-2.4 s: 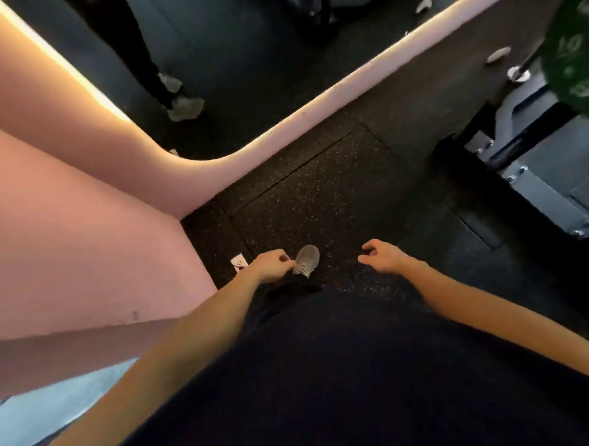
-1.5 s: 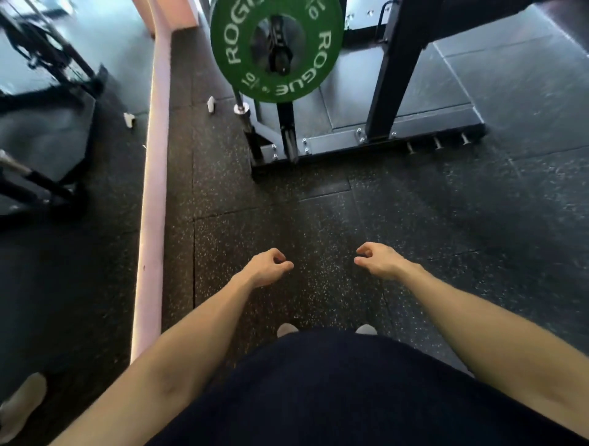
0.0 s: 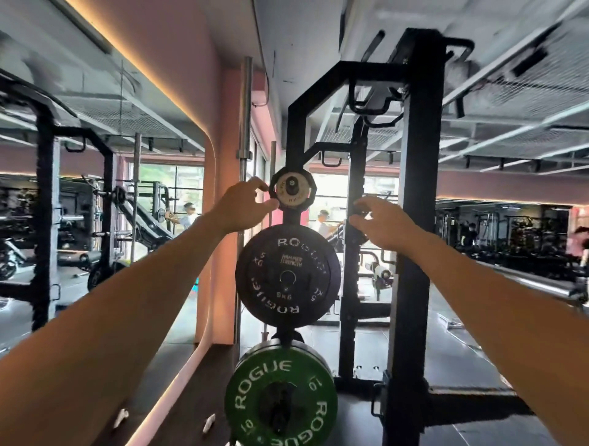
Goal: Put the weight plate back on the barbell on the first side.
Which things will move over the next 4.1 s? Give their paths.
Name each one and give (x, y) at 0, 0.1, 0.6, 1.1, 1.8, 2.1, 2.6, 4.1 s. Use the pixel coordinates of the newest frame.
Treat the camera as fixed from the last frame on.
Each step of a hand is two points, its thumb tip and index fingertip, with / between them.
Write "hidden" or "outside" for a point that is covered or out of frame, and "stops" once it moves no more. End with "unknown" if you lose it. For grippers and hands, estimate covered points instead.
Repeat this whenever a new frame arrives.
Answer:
small cream Rogue weight plate: (293, 189) (293, 189) (293, 189) (293, 189) (292, 189) (291, 187) (296, 190) outside
left hand: (278, 200)/(268, 189) (278, 194)/(267, 184) (265, 195)/(259, 190) (268, 190)/(265, 190) (280, 185)/(276, 190) (279, 183)/(277, 186) (281, 184)/(278, 184) (552, 249)/(544, 247)
right hand: (351, 214)/(353, 202) (352, 210)/(354, 197) (327, 209)/(331, 202) (314, 200)/(321, 196) (305, 190)/(307, 196) (306, 190)/(308, 193) (312, 194)/(315, 196) outside

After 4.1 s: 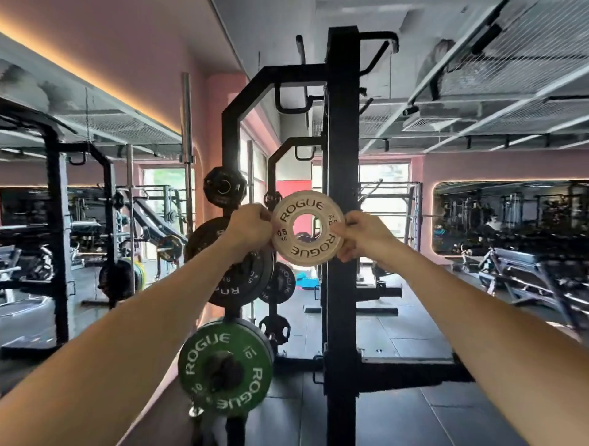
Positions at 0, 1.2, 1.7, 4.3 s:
small cream Rogue weight plate: (307, 228) (436, 262) (415, 263) (377, 242)
left hand: (281, 225)/(278, 223) (404, 263)/(402, 254) (387, 266)/(391, 258) (419, 270)/(407, 265)
right hand: (336, 228)/(341, 230) (455, 258)/(458, 258) (429, 261)/(436, 262) (433, 270)/(437, 264)

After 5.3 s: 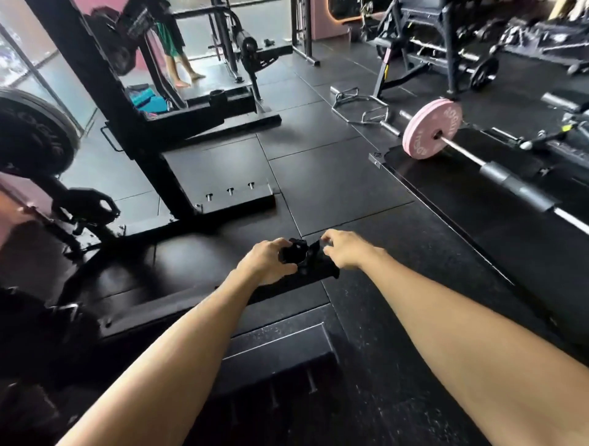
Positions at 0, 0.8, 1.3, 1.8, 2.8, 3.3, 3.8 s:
black barbell collar clamp: (297, 253) (269, 281) hidden hidden hidden hidden hidden
left hand: (296, 269)/(291, 247) (249, 273)/(257, 269) unknown
right hand: (326, 248)/(322, 239) (305, 259)/(311, 249) unknown

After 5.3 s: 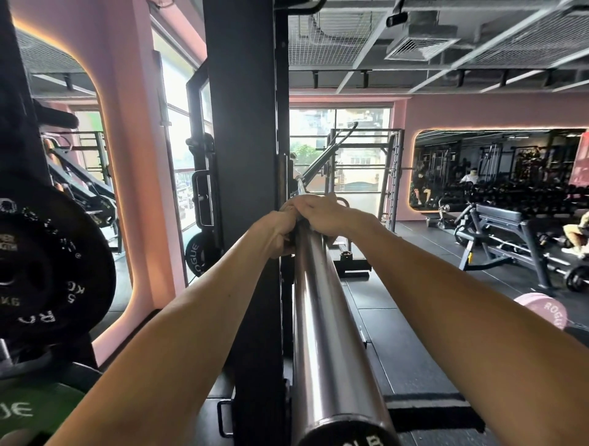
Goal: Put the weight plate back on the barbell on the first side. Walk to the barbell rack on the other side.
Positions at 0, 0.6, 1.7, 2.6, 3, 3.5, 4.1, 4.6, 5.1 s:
black barbell collar clamp: (302, 227) (312, 221) (305, 242) hidden hidden hidden hidden hidden hidden
left hand: (306, 207)/(308, 228) (321, 200)/(304, 217) (305, 373)/(291, 373) unknown
right hand: (296, 195)/(284, 211) (321, 231)/(334, 227) (372, 381)/(373, 364) unknown

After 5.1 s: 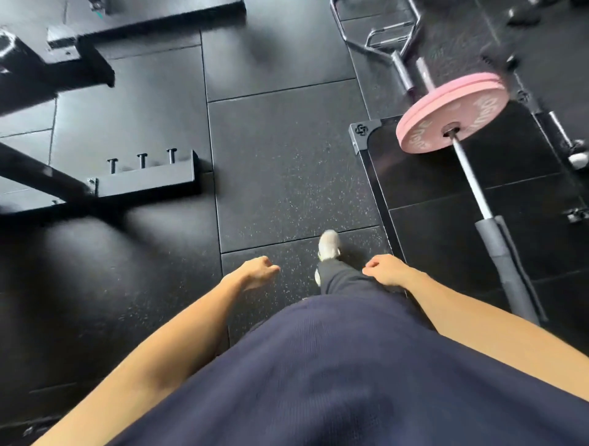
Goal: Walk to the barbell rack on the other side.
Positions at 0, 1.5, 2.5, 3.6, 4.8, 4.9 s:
left hand: (279, 267)/(271, 271) outside outside outside outside outside
right hand: (363, 272)/(365, 272) outside outside outside outside outside

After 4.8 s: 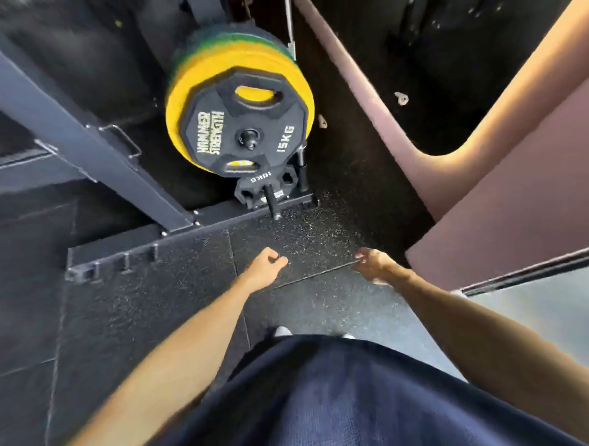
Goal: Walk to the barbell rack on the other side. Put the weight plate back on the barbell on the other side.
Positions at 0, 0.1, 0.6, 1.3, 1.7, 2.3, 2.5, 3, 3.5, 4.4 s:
left hand: (287, 256)/(278, 259) (278, 239)/(269, 241) (170, 11)/(162, 24) unknown
right hand: (354, 267)/(356, 259) (343, 247)/(347, 236) (270, 23)/outside unknown

